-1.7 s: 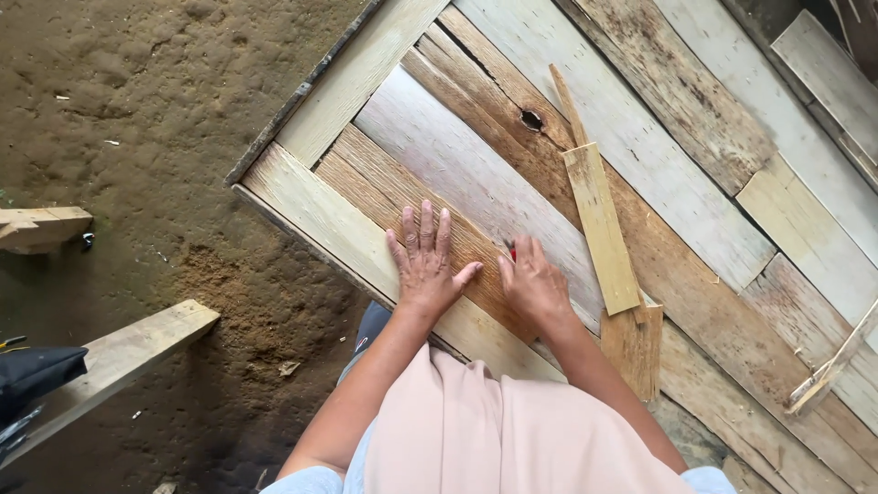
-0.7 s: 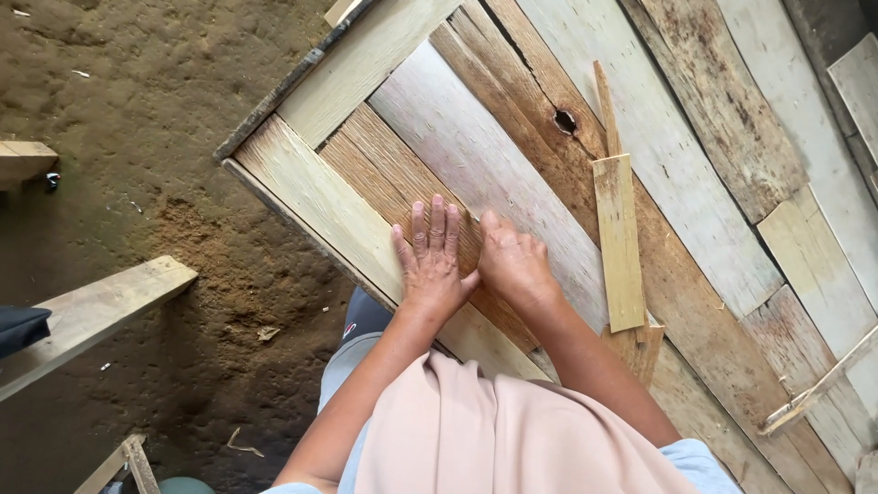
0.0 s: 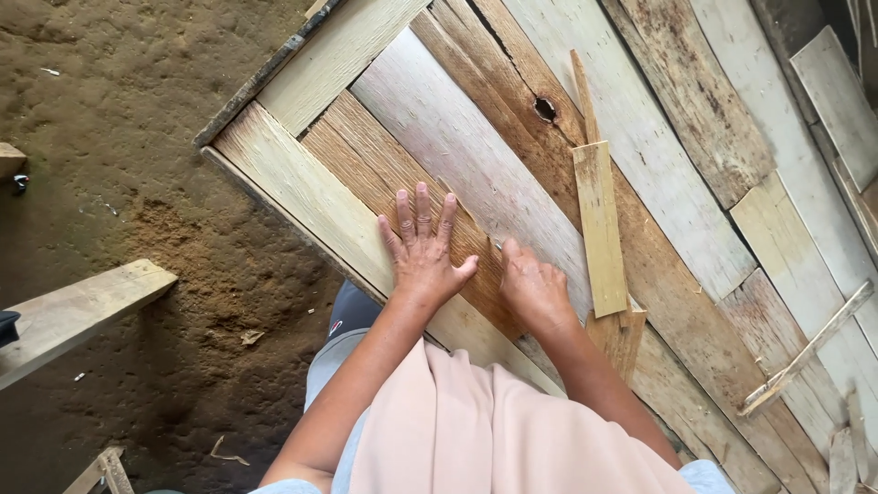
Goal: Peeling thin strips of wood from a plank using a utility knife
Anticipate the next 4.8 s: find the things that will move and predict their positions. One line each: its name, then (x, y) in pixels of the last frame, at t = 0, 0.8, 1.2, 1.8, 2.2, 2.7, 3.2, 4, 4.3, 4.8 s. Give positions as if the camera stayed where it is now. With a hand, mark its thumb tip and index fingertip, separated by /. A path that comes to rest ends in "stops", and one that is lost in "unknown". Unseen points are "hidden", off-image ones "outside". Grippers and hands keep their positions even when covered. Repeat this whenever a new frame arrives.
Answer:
red utility knife: (499, 247) (470, 226) (443, 194) (468, 224) (477, 230) (492, 243) (499, 258) (490, 238) (544, 292) (525, 284)
left hand: (472, 263)/(449, 199) (465, 264)/(437, 195) (470, 271)/(432, 197) (467, 265)/(440, 194) (463, 253)/(458, 197) (478, 255)/(465, 190) (477, 256)/(455, 187) (470, 254)/(448, 181) (469, 252)/(456, 185) (485, 279)/(488, 230)
right hand: (513, 266)/(507, 266) (475, 237)/(481, 238) (452, 208)/(454, 214) (485, 239)/(479, 245) (493, 251)/(490, 249) (509, 266)/(505, 260) (516, 279)/(509, 274) (490, 247)/(501, 241) (530, 305)/(536, 303) (506, 296)/(528, 279)

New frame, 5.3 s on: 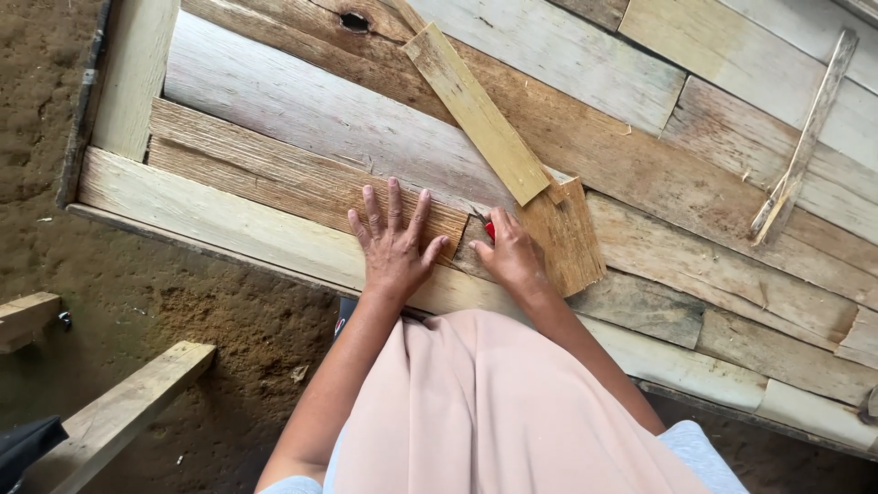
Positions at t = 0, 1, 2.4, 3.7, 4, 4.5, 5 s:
red utility knife: (490, 229) (332, 257) (481, 213) (523, 274) (515, 271) (537, 266) (568, 279)
left hand: (447, 242)/(428, 195) (373, 218)/(346, 178) (419, 205)/(423, 197) (445, 261)/(445, 208) (439, 258)/(439, 204) (430, 251)/(429, 199) (404, 252)/(416, 187)
right hand: (475, 251)/(489, 226) (408, 225)/(408, 201) (450, 208)/(456, 211) (472, 266)/(491, 226) (466, 264)/(485, 222) (458, 255)/(476, 214) (463, 259)/(484, 215)

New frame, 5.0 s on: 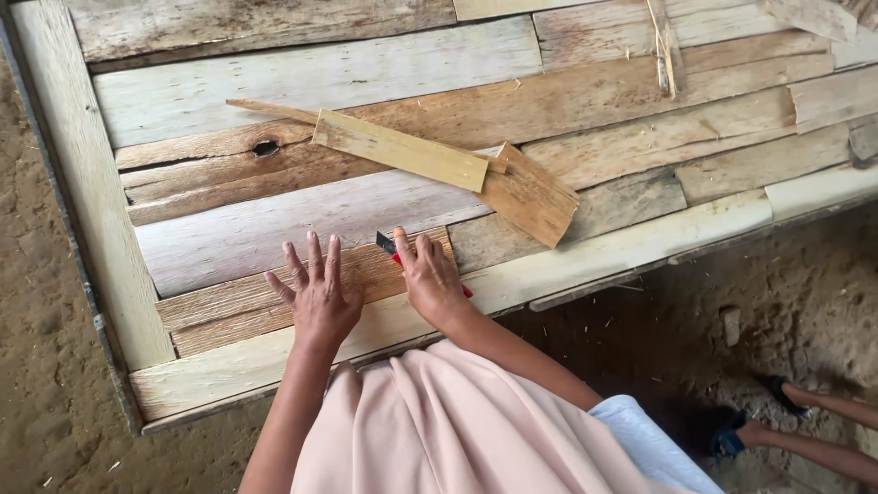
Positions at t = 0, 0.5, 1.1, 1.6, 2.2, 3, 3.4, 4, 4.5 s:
red utility knife: (406, 263) (339, 307) stops
yellowish rectangular wood strip: (401, 150) (356, 176) (307, 202) (315, 172) (297, 181) stops
brown veneer scrap with a long thin sliver: (530, 195) (530, 195) (530, 195) (461, 219) (472, 237) (483, 229) (402, 238) (369, 235) (374, 227)
left hand: (357, 296)/(332, 240) (307, 317)/(279, 257) (331, 226)/(333, 221) (331, 206)/(301, 185) (432, 262)/(425, 246) (459, 263)/(440, 254) (398, 242)/(402, 230) (372, 244)/(373, 242) (372, 234)/(371, 233)
right hand: (407, 273)/(399, 229) (420, 204)/(423, 163) (395, 251)/(410, 227) (469, 225)/(494, 192) (487, 220)/(502, 194) (491, 208)/(495, 186) (439, 226)/(450, 219) (467, 120)/(474, 115) (412, 188)/(417, 190)

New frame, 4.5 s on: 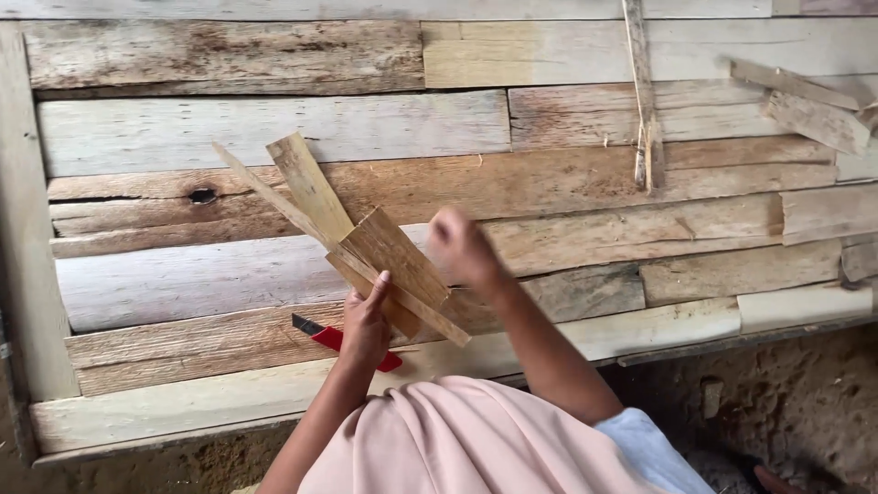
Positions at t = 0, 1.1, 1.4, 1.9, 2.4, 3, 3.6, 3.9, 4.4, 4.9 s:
red utility knife: (336, 339) (340, 367) (365, 353) (508, 332) (526, 301) (508, 298) (518, 301) (521, 301) (516, 279) (490, 289)
brown veneer scrap with a long thin sliver: (390, 270) (231, 326) (300, 311) (359, 269) (330, 276) stops
left hand: (386, 275)/(385, 271) (216, 336)/(192, 331) (283, 320)/(247, 285) (369, 272)/(319, 227) (466, 293)/(435, 242) (458, 287)/(437, 240) (456, 287)/(441, 242) (469, 301)/(440, 239) (467, 300)/(439, 238) (447, 295)/(427, 245)
right hand: (431, 233)/(435, 234) (376, 358)/(376, 334) (384, 324)/(405, 308) (510, 316)/(515, 303) (524, 300)/(528, 296) (504, 304)/(509, 299) (507, 315)/(514, 296) (501, 323)/(514, 289) (512, 281)/(518, 271) (476, 288)/(488, 282)

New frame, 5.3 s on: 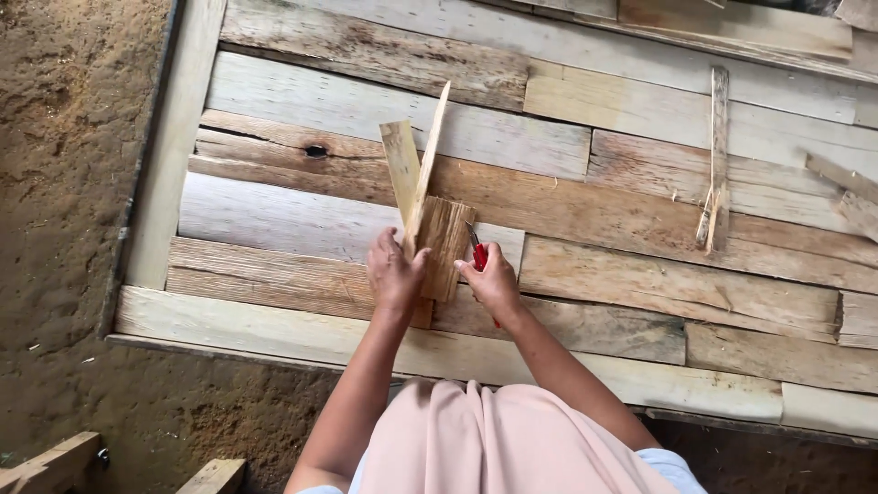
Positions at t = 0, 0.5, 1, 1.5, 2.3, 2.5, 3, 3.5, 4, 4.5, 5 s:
red utility knife: (480, 257) (493, 261) (556, 304) (507, 310) stops
brown veneer scrap with a long thin sliver: (439, 247) (455, 247) (492, 251) (538, 264) (580, 266) (579, 249) (582, 263) (581, 246) (572, 251) (548, 247) (508, 245)
long narrow grayish wood strip: (718, 159) (718, 159) (718, 159) (688, 165) (670, 166) (571, 194) (562, 186) (572, 160) (550, 175) (516, 191) (472, 185)
small pale wood chip: hidden hidden hidden hidden (672, 222) (672, 222) (644, 216) (620, 241) (593, 270) (572, 267) (533, 268)
left hand: (428, 255)/(395, 230) (452, 263)/(450, 241) (483, 273)/(482, 256) (537, 276)/(521, 264) (580, 279)/(565, 266) (569, 269)/(564, 265) (570, 268)/(563, 267) (569, 259)/(562, 258) (558, 262)/(550, 261) (540, 261)/(534, 264) (501, 255)/(488, 253)
right hand: (461, 264)/(477, 255) (471, 264)/(481, 261) (536, 319)/(555, 299) (625, 253)/(646, 242) (620, 271)/(625, 252) (573, 300)/(581, 273) (621, 225)/(637, 215) (632, 221)/(636, 214) (593, 212)/(607, 208) (571, 253)/(576, 252) (642, 281)/(637, 274)

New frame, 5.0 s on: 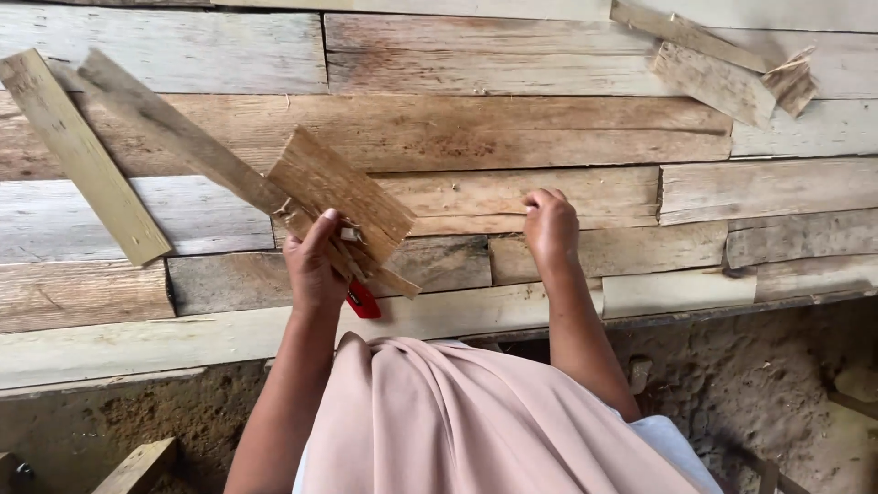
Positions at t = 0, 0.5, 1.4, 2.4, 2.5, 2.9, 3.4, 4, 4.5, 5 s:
red utility knife: (361, 298) (361, 298) (361, 298) (355, 241) (395, 236) (407, 237) (400, 242) (495, 292) (488, 302) (491, 302)
brown veneer scrap with a long thin sliver: (340, 202) (438, 237) (406, 246) (335, 294) (342, 296) (394, 297) (393, 295) (391, 277) (364, 272) (363, 274)
long narrow grayish wood strip: (192, 141) (344, 149) (299, 184) (144, 248) (162, 266) (263, 275) (253, 269) (258, 234) (235, 268) (232, 262)
small pale wood chip: (350, 233) (438, 266) (420, 284) (324, 338) (337, 336) (397, 327) (391, 328) (396, 311) (380, 308) (380, 309)
left hand: (332, 217)/(319, 216) (435, 245)/(423, 247) (402, 259)/(388, 255) (329, 309)/(318, 306) (334, 315)/(324, 310) (387, 312)/(377, 306) (384, 311)/(373, 302) (388, 283)/(377, 282) (358, 293)/(349, 284) (357, 296)/(345, 287)
right hand: (530, 211)/(524, 203) (530, 205)/(538, 201) (489, 262)/(493, 235) (382, 245)/(359, 250) (414, 257)/(394, 227) (429, 254)/(411, 226) (423, 255)/(407, 225) (507, 301)/(497, 274) (497, 312)/(488, 288) (496, 313)/(486, 287)

